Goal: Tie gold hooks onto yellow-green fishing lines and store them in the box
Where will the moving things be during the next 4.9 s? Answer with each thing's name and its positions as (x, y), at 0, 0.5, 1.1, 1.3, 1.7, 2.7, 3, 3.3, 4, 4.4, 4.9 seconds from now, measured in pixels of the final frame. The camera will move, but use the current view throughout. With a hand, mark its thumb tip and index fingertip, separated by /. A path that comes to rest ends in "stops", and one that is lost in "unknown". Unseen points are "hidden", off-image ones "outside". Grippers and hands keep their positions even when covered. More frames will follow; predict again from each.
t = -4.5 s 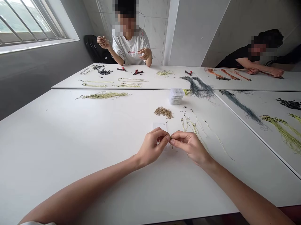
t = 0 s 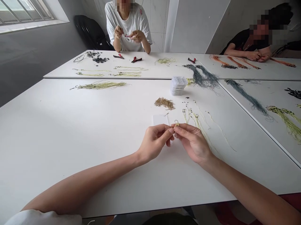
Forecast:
yellow-green fishing line with gold hooks: (175, 126) (175, 126) (176, 125) (177, 126) (177, 127) (178, 127) (185, 122) (187, 121) (174, 129) (174, 129) (178, 125)
left hand: (175, 129)/(175, 138) (174, 129)/(174, 138) (175, 131)/(176, 138) (175, 130)/(175, 139) (177, 130)/(174, 142) (175, 131)/(180, 139) (179, 134)/(179, 142) (174, 128)/(171, 136) (172, 128)/(173, 132) (169, 122)/(170, 125) (176, 131)/(176, 135)
right hand: (176, 128)/(175, 127) (177, 128)/(175, 127) (176, 128)/(175, 129) (178, 128)/(176, 130) (179, 129)/(175, 130) (180, 127)/(179, 128) (187, 121)/(187, 122) (187, 118)/(187, 121) (175, 132)/(173, 134) (175, 133)/(173, 135) (180, 125)/(179, 127)

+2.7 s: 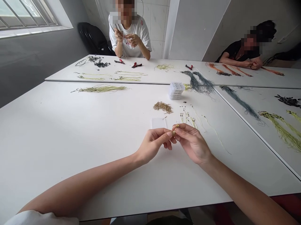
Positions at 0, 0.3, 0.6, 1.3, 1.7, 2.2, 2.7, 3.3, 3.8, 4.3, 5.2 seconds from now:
yellow-green fishing line with gold hooks: (175, 129) (182, 125) (184, 124) (172, 132) (172, 132) (175, 128) (174, 129) (174, 129) (172, 129) (171, 134) (170, 135)
left hand: (173, 133)/(177, 140) (176, 136)/(177, 143) (171, 130)/(169, 138) (170, 130)/(170, 135) (167, 125)/(167, 128) (173, 133)/(174, 137) (174, 135)/(175, 140) (173, 134)/(174, 138) (165, 123)/(164, 128) (157, 116)/(154, 111) (167, 134)/(170, 135)
right hand: (177, 129)/(176, 130) (184, 123)/(183, 125) (184, 122)/(184, 124) (173, 134)/(171, 136) (172, 135)/(171, 137) (177, 128)/(176, 130) (175, 130)/(175, 132) (176, 130)/(176, 132) (174, 131)/(173, 134) (171, 137)/(171, 139) (172, 137)/(170, 139)

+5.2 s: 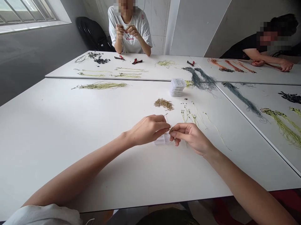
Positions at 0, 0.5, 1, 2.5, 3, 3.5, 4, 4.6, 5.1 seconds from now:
yellow-green fishing line with gold hooks: (170, 131) (170, 131) (170, 131) (171, 128) (171, 128) (174, 127) (173, 129) (174, 129) (177, 125)
left hand: (167, 130)/(170, 131) (168, 130)/(170, 130) (168, 129)/(173, 128) (168, 128)/(169, 128) (169, 128)/(171, 129) (174, 125)/(175, 128) (175, 126)/(176, 131) (174, 126)/(175, 133) (172, 123)/(175, 126)
right hand: (172, 133)/(170, 135) (171, 133)/(169, 134) (171, 134)/(169, 135) (173, 129)/(173, 131) (173, 128)/(172, 131) (175, 128)/(176, 130) (174, 132)/(175, 132) (173, 129)/(174, 133) (177, 126)/(178, 127)

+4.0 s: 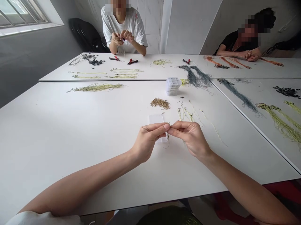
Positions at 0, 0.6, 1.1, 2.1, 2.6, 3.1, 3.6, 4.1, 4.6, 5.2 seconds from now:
yellow-green fishing line with gold hooks: (168, 129) (170, 128) (172, 125) (170, 125) (168, 123) (167, 123) (168, 123) (170, 122) (170, 122) (173, 119)
right hand: (169, 132)/(170, 132) (169, 128)/(170, 133) (172, 125)/(173, 127) (171, 125)/(172, 127) (170, 125)/(168, 123) (168, 127)/(166, 125) (170, 125)/(168, 126) (171, 124)/(171, 126) (171, 124)/(169, 124) (173, 120)/(172, 121)

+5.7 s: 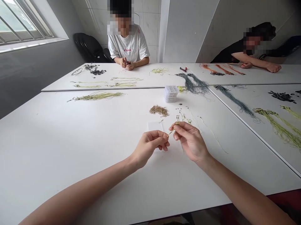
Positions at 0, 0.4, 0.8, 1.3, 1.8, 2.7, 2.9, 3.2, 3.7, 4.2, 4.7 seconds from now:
yellow-green fishing line with gold hooks: (174, 127) (175, 127) (175, 128) (175, 128) (175, 128) (171, 130) (171, 131) (170, 132) (169, 132) (175, 126) (178, 127)
left hand: (168, 138)/(169, 142) (168, 137)/(169, 141) (168, 137)/(168, 141) (169, 137)/(167, 142) (168, 135)/(173, 137) (169, 135)/(173, 147) (169, 135)/(171, 146) (167, 134)/(168, 146) (166, 134)/(163, 146) (168, 134)/(169, 143) (165, 128)/(165, 135)
right hand: (177, 127)/(174, 129) (177, 127)/(175, 129) (177, 127)/(175, 129) (176, 127)/(174, 128) (175, 129)/(173, 129) (171, 132)/(170, 135) (171, 132)/(169, 134) (170, 134)/(167, 134) (170, 134)/(167, 133) (177, 127)/(177, 127) (179, 125)/(178, 127)

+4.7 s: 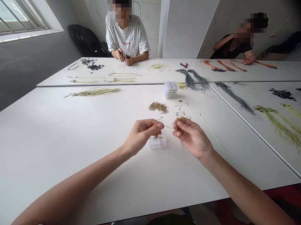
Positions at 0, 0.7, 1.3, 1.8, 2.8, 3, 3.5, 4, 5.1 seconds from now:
yellow-green fishing line with gold hooks: (177, 124) (167, 136) (172, 129) (170, 130) (169, 130) (166, 134) (166, 137) stops
left hand: (164, 125)/(164, 132) (167, 130)/(166, 135) (169, 134)/(173, 131) (169, 135)/(170, 141) (165, 131)/(168, 134) (165, 129)/(167, 128) (165, 129)/(166, 135) stops
right hand: (178, 122)/(177, 124) (167, 138)/(164, 139) (173, 127)/(172, 128) (172, 129)/(171, 130) (170, 129)/(170, 131) (168, 134)/(167, 137) (167, 136)/(163, 139) (167, 137)/(164, 141) (166, 139)/(165, 143)

